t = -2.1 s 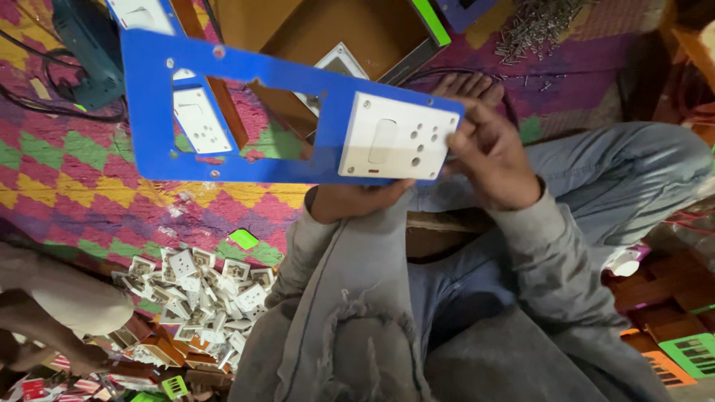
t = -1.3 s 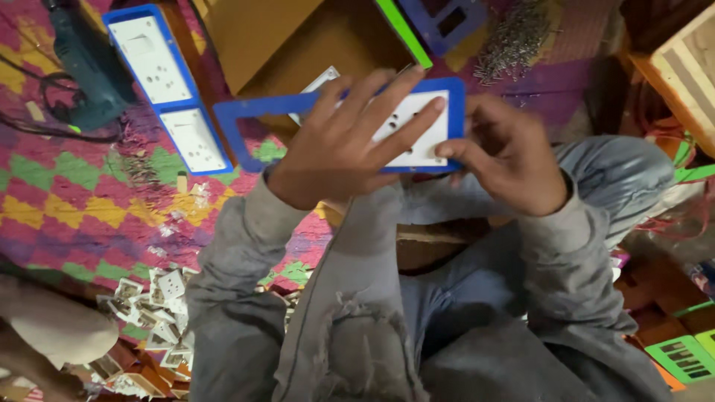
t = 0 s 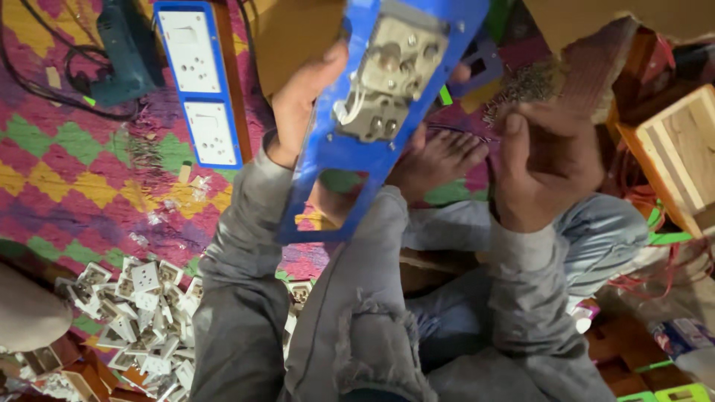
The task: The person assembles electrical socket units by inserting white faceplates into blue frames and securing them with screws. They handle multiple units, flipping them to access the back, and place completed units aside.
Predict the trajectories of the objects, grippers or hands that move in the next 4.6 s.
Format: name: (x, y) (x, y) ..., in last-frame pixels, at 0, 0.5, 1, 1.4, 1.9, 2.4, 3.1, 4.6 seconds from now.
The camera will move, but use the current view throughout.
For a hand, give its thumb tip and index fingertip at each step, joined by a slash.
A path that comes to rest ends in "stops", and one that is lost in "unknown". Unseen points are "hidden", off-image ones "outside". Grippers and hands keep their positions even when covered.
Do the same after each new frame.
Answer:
blue frame with one fitted socket: (374, 112) (392, 124) (405, 126) (412, 125) (405, 129) (404, 138) (402, 138) (477, 90)
left hand: (330, 58)/(392, 53) (365, 106)/(385, 91) (388, 106)/(409, 83) (399, 109)/(414, 79) (392, 93)/(438, 75) (395, 95)/(450, 90) (391, 101)/(461, 93) (339, 105)/(298, 53)
right hand: (512, 115)/(525, 110) (487, 77)/(500, 68) (499, 78)/(510, 69) (501, 78)/(514, 70) (495, 99)/(510, 77) (509, 101)/(530, 97) (505, 103)/(525, 101) (557, 159)/(531, 146)

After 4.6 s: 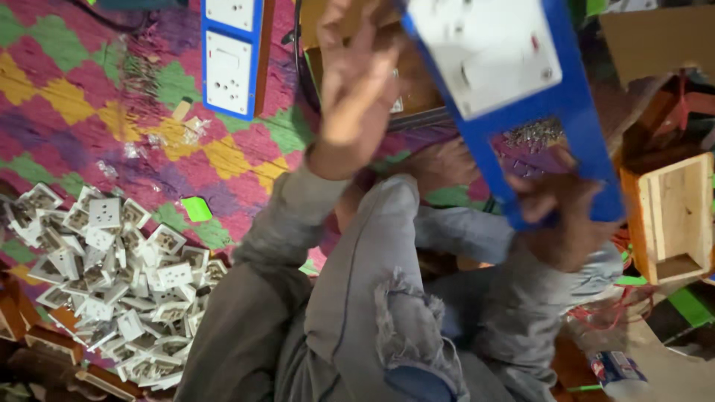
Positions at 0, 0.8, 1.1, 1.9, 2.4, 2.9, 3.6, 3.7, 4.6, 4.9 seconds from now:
blue frame with one fitted socket: (516, 100) (428, 187) (432, 173) (471, 149) (475, 162) (460, 135) (436, 143) (428, 149) (511, 205) (513, 207)
white switch and socket faceplate: (394, 95) (354, 96) (366, 88) (548, 189) (546, 141) (529, 142) (497, 155) (491, 161) (550, 236) (554, 235)
black and green cardboard shoebox: (374, 67) (374, 67) (374, 67) (374, 67) (374, 67) (374, 67) (374, 67) (374, 67) (384, 81) (338, 121)
left hand: (394, 77)/(366, 10) (440, 182)/(444, 127) (442, 182)/(447, 134) (413, 177)/(416, 151) (422, 182)/(437, 160) (390, 153)/(397, 121) (376, 147)/(378, 122) (372, 151)/(373, 121) (369, 142)/(379, 122) (310, 200)/(313, 187)
right hand: (577, 185)/(550, 167) (368, 88)/(355, 54) (375, 113)/(373, 73) (520, 195)/(529, 191) (525, 150)/(508, 149) (514, 157)/(580, 148) (487, 167)/(526, 146) (483, 173)/(520, 159) (594, 239)/(593, 229) (596, 235)/(588, 232)

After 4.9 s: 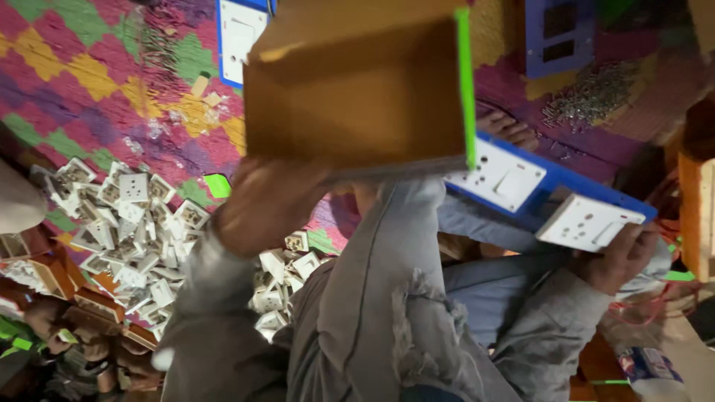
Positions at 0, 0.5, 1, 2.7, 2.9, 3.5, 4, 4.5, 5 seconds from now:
blue frame with one fitted socket: (545, 192) (546, 184) (533, 146) (446, 115) (445, 114) (448, 115) (449, 116) (447, 114) (441, 111)
white switch and socket faceplate: (590, 226) (590, 212) (579, 172) (486, 130) (486, 128) (489, 129) (491, 129) (490, 129) (482, 129)
black and green cardboard shoebox: (357, 98) (59, 153) (125, 71) stops
left hand: (326, 183)/(330, 170) (94, 197)/(8, 197) (252, 71)/(165, 48) (438, 136)/(485, 84) (439, 137)/(495, 87) (447, 141)/(502, 94) (452, 127)/(502, 99) (458, 138)/(501, 102) (431, 140)/(495, 98)
right hand: (638, 227)/(628, 223) (638, 215)/(630, 214) (622, 176)/(620, 168) unknown

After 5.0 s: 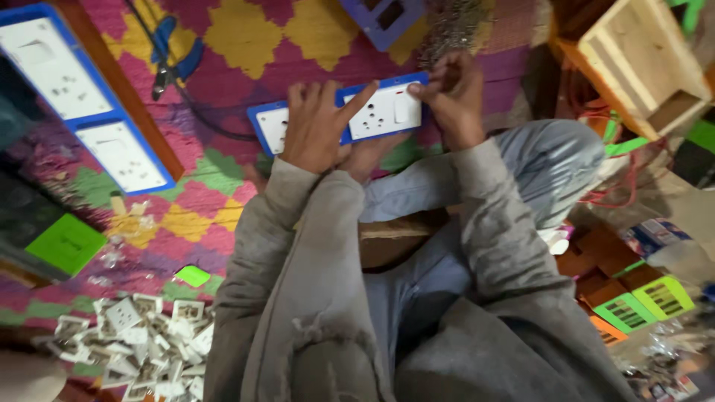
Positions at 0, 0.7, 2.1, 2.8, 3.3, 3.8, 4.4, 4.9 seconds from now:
blue frame with one fitted socket: (338, 115) (338, 113) (244, 97) (372, 117) (389, 118) stops
white switch and socket faceplate: (383, 111) (376, 101) (185, 45) (358, 62) (388, 77) (394, 77) stops
left hand: (350, 141)/(377, 79) (347, 141)/(362, 73) (406, 105)/(415, 68) (333, 112)/(397, 40) (363, 119)/(406, 57) (367, 118)/(399, 59) (371, 110)/(407, 59) (378, 65)/(411, 53)
right hand: (403, 73)/(429, 53) (420, 86)/(412, 94) (465, 23)/(477, 24) (478, 35)/(486, 29) (472, 23)/(481, 20) (419, 37)/(432, 24) (412, 33)/(419, 18) (397, 16)/(409, 11)

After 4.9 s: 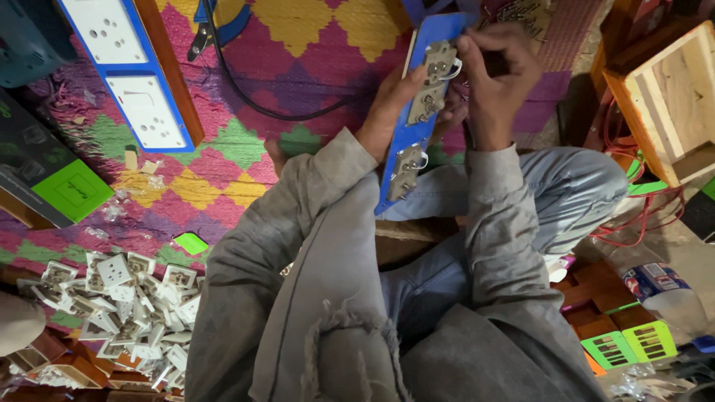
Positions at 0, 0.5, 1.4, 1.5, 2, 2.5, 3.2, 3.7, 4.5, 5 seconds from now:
blue frame with one fitted socket: (419, 121) (418, 121) (416, 122) (416, 121) (417, 120) (420, 75) (361, 105) stops
white switch and socket faceplate: (433, 83) (427, 80) (423, 77) (422, 78) (424, 76) (469, 65) (406, 96) stops
left hand: (421, 65)/(453, 58) (401, 50)/(460, 63) (392, 44)/(454, 53) (393, 43)/(455, 53) (392, 49)/(451, 58) (472, 130)/(477, 25) (428, 123)/(444, 53) (418, 94)/(408, 41) (404, 92)/(376, 71) (403, 91)/(382, 65)
right hand: (451, 18)/(464, 16) (454, 17)/outside (449, 25)/(458, 4) (447, 29)/(452, 4) (453, 31)/(462, 17) (539, 77)/(497, 14) (501, 34)/(521, 11) unknown

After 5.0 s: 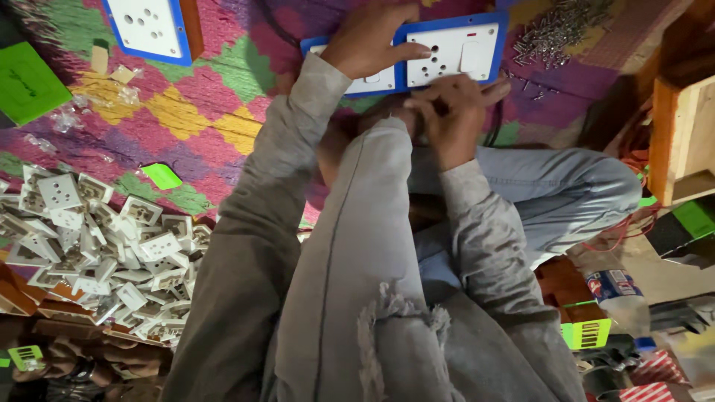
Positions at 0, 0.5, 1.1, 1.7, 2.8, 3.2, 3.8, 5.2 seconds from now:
blue frame with one fitted socket: (402, 58) (402, 59) (401, 60) (401, 59) (399, 55) (390, 35) (389, 35) (457, 21)
white switch and socket faceplate: (451, 54) (451, 55) (450, 56) (449, 54) (446, 49) (441, 23) (432, 6) outside
right hand: (405, 93)/(417, 85) (401, 84)/(414, 79) (385, 67)/outside (391, 65)/outside (394, 48)/outside outside outside (538, 37)/(554, 35)

